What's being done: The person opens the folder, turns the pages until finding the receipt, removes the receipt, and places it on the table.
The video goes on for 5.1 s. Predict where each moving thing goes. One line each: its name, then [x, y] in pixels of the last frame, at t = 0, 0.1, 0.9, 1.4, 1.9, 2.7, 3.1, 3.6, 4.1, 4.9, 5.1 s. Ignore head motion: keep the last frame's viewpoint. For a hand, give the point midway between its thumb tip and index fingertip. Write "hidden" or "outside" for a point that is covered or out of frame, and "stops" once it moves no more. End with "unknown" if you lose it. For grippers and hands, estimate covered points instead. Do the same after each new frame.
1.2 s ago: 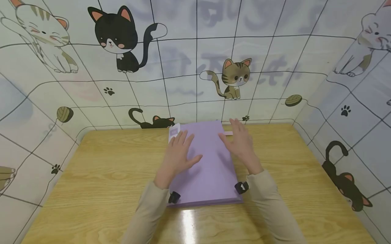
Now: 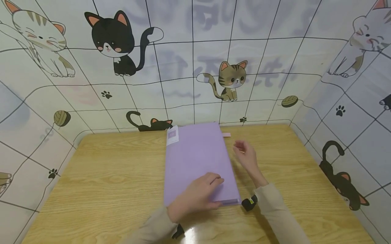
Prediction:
purple folder: [199, 164] [199, 164] [199, 163] [195, 160] [182, 157] [164, 164] [161, 164] [158, 164] [156, 167] stops
left hand: [225, 192] [225, 194] [221, 193] [211, 184] [185, 180] [141, 174] [126, 178] [109, 183] [91, 188] [91, 200] [99, 196]
right hand: [237, 145] [237, 146] [230, 153] [222, 155] [219, 156] [218, 158] [218, 159] [218, 158] [218, 159] [218, 163] [218, 163]

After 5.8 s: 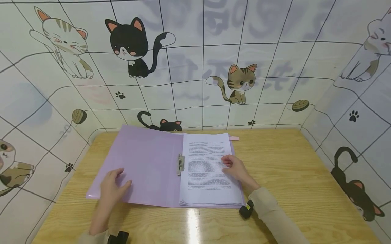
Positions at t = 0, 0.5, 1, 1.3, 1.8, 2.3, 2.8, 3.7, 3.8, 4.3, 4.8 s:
left hand: [128, 176] [146, 168] [148, 169] [147, 171] [147, 174] stops

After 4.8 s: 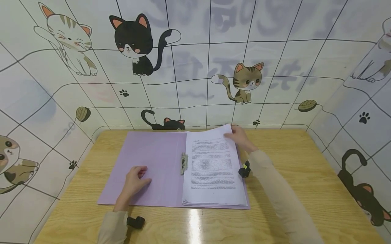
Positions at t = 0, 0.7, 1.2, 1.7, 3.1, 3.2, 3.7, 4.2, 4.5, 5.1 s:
printed white page: [213, 165] [213, 163] [211, 162] [207, 160] [191, 155] [190, 156] [183, 156] [177, 162] [173, 161] [167, 162]
left hand: [150, 175] [150, 175] [150, 175] [151, 175] [181, 189] [183, 190] [174, 185] [164, 182] [157, 181] [148, 177]
right hand: [228, 133] [225, 143] [220, 147] [213, 144] [189, 141] [188, 141] [184, 143] [181, 146] [186, 144] [204, 143]

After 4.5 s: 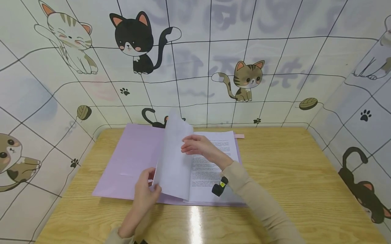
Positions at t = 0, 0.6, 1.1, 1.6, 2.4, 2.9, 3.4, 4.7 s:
left hand: [158, 179] [149, 175] [147, 181] [145, 185] stops
right hand: [186, 142] [204, 141] [217, 138] [225, 133] [227, 133] [227, 133] [228, 133] [227, 137]

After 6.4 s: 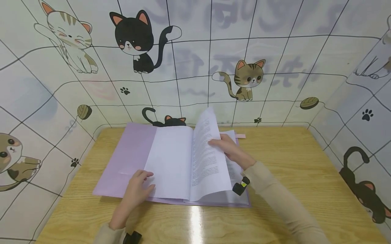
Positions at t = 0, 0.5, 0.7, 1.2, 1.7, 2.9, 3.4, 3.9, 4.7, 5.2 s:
printed white page: [208, 157] [204, 156] [201, 155] [193, 155] [185, 155] [173, 158] [170, 159] [168, 161] stops
left hand: [155, 181] [174, 185] [182, 187] [188, 184] [181, 179] [152, 172] [150, 179] [148, 183] [148, 187] [148, 188]
right hand: [209, 141] [202, 139] [199, 139] [192, 139] [185, 140] [200, 140] [214, 137] [226, 133] [231, 128] [235, 128]

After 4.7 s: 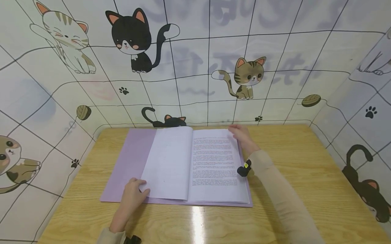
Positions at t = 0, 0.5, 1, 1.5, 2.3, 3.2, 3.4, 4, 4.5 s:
printed white page: [215, 165] [215, 165] [215, 165] [214, 164] [215, 163] [214, 160] [213, 159] [209, 157] [199, 154]
right hand: [232, 127] [235, 127] [236, 128] [234, 126] [232, 131] [225, 138] [223, 140] [212, 143] [198, 145]

